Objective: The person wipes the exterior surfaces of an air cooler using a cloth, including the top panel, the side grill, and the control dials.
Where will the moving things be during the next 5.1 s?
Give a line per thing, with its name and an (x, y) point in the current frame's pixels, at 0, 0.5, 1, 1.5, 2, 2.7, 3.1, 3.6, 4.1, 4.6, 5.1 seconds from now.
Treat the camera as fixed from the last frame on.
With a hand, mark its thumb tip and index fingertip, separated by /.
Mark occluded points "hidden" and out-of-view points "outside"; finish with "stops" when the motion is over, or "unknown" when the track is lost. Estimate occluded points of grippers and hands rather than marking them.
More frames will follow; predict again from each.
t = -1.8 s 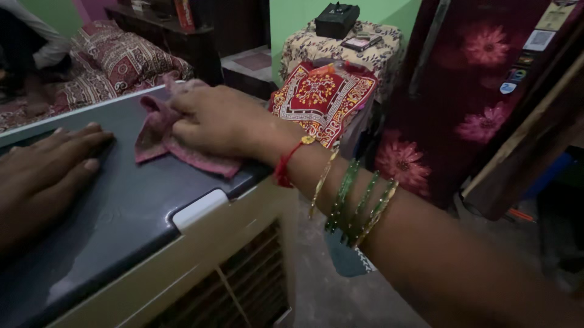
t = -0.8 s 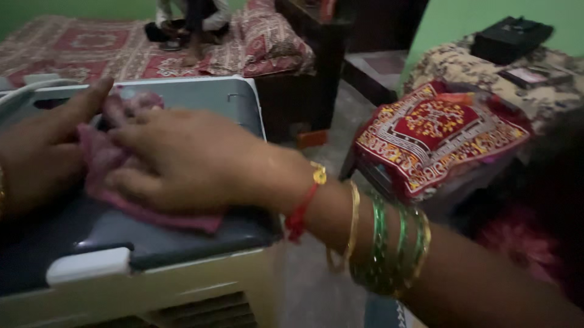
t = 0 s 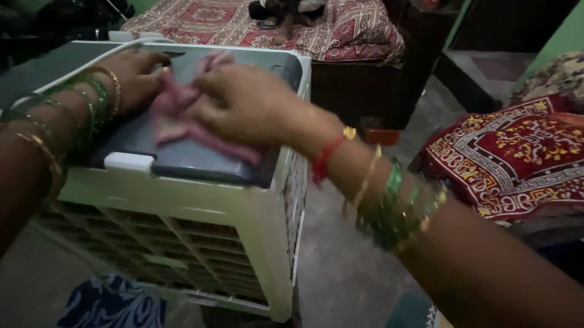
pink cloth: (193, 114) (184, 112) (117, 131) (189, 88) (156, 158) (169, 105) (175, 137) (201, 122) (221, 92) (60, 170) (55, 142)
left hand: (166, 75)/(168, 61) (163, 91)/(162, 72) (102, 66)/(116, 48) (98, 124)/(92, 107) (46, 140)/(42, 125) (53, 169)/(34, 158) (103, 159)/(66, 174) (109, 141)/(87, 160) (69, 177)/(22, 175) (7, 128)/outside (68, 163)/(9, 148)
right hand: (194, 110)/(195, 94) (185, 114)/(176, 97) (128, 144)/(121, 122) (189, 87)/(177, 77) (197, 194)/(154, 164) (174, 90)/(162, 84) (188, 143)/(179, 124) (210, 125)/(195, 105) (238, 90)/(217, 74) (142, 220)/(51, 163) (135, 104)/(108, 94)

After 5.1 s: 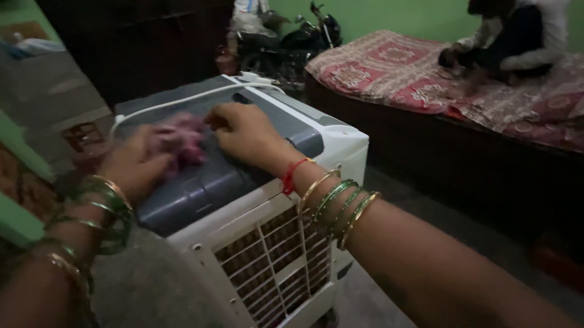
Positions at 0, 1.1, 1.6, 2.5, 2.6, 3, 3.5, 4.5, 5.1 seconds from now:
pink cloth: (176, 141) (193, 195) (282, 150) (291, 147) (292, 145) (277, 152) (255, 135) (358, 195) (350, 206)
left hand: (171, 158)/(156, 137) (138, 105)/(133, 96) (178, 135)/(167, 147) (172, 184)/(188, 156) (184, 179)/(194, 153) (228, 145)/(206, 138) (249, 158)/(235, 135) (331, 208)/(343, 171) (323, 229)/(333, 190)
right hand: (221, 133)/(209, 121) (190, 204)/(185, 176) (283, 134)/(276, 120) (300, 153)/(284, 128) (299, 147)/(289, 125) (283, 155)/(278, 128) (252, 177)/(243, 148) (338, 234)/(341, 207) (333, 232)/(339, 210)

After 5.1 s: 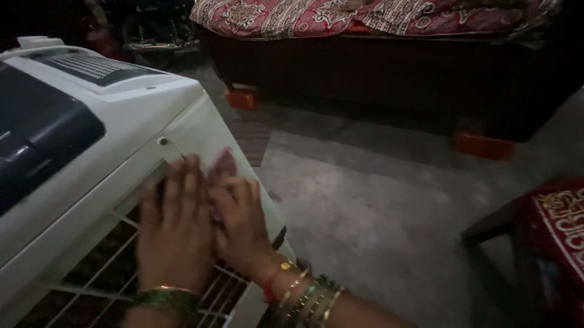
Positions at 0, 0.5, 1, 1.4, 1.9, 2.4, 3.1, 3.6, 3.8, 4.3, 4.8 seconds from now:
pink cloth: (221, 178) (243, 199) (241, 177) (267, 224) (230, 260) (188, 302) outside outside outside outside outside
left hand: (203, 216)/(195, 166) (235, 243)/(228, 206) (224, 192)/(213, 138) (268, 228)/(268, 185) (252, 292)/(260, 258) outside/(172, 303) outside outside outside outside outside
right hand: (214, 216)/(206, 189) (226, 225)/(236, 187) (240, 193)/(248, 148) (250, 218)/(266, 190) (242, 255)/(253, 244) (142, 311)/(127, 317) outside outside outside outside outside

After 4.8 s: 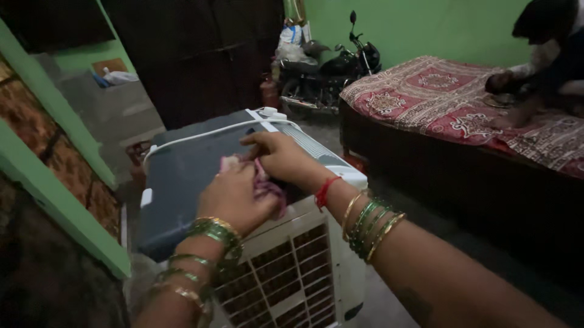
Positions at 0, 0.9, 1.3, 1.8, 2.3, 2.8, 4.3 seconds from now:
pink cloth: (258, 182) (291, 188) (255, 212) (174, 276) (159, 259) (208, 298) (267, 189)
left hand: (272, 199)/(252, 183) (308, 207)/(290, 172) (265, 241)/(252, 184) (211, 282)/(160, 254) (185, 267)/(139, 247) (230, 321)/(203, 282) (245, 167)/(236, 165)
right hand: (258, 161)/(239, 141) (255, 156)/(238, 136) (252, 174)/(239, 158) (238, 221)/(224, 180) (243, 219)/(229, 182) (244, 239)/(195, 190) (276, 201)/(254, 185)

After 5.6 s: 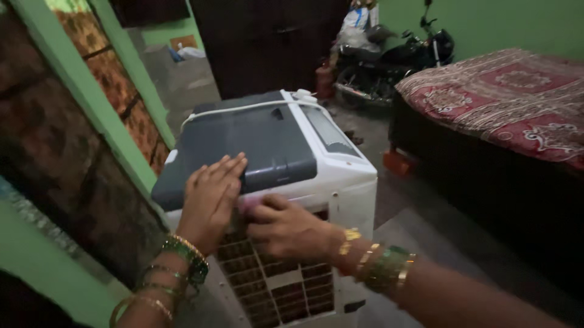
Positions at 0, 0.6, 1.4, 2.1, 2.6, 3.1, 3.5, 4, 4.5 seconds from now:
pink cloth: (253, 208) (320, 141) (297, 134) (274, 126) (261, 121) (282, 115) (261, 131) (280, 137) (241, 105)
left hand: (236, 182)/(246, 159) (286, 149)/(279, 133) (267, 154)/(273, 108) (245, 138)/(243, 107) (247, 140)/(250, 121) (245, 135)/(246, 118) (240, 98)/(243, 96) (279, 122)/(275, 123) (227, 78)/(220, 70)
right hand: (271, 252)/(265, 244) (308, 139)/(305, 128) (289, 139)/(280, 129) (273, 127)/(253, 117) (262, 119)/(263, 108) (249, 86)/(250, 101) (260, 60)/(247, 86) (259, 89)/(260, 99) (263, 90)/(259, 94)

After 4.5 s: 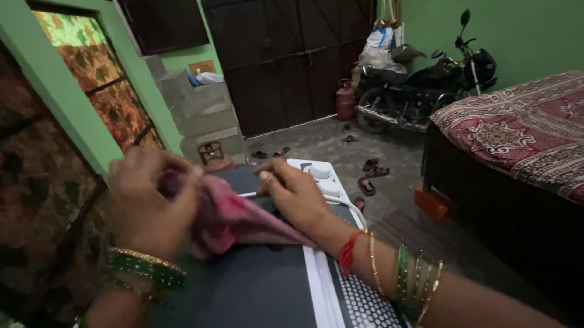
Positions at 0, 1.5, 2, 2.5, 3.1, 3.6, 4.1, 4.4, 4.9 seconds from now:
pink cloth: (224, 217) (215, 238) (222, 240) (210, 244) (204, 230) (219, 229) (223, 234) (178, 235) (242, 175)
white power cord: (251, 194) (252, 196) (250, 198) (242, 197) (236, 193) (247, 200) (247, 198) (244, 194) (241, 216)
left hand: (201, 178)/(190, 168) (252, 231)/(250, 214) (282, 248)/(284, 237) (293, 244)/(285, 241) (270, 248)/(270, 237) (259, 249)/(257, 235) (249, 254)/(253, 233) (251, 236)/(248, 228) (269, 188)/(276, 172)
right hand: (264, 177)/(260, 179) (284, 162)/(272, 161) (281, 163)/(269, 163) (276, 164)/(265, 164) (267, 158)/(258, 155) (249, 184)/(244, 176) (252, 183)/(245, 177) (253, 176)/(248, 167) (248, 212)/(247, 206)

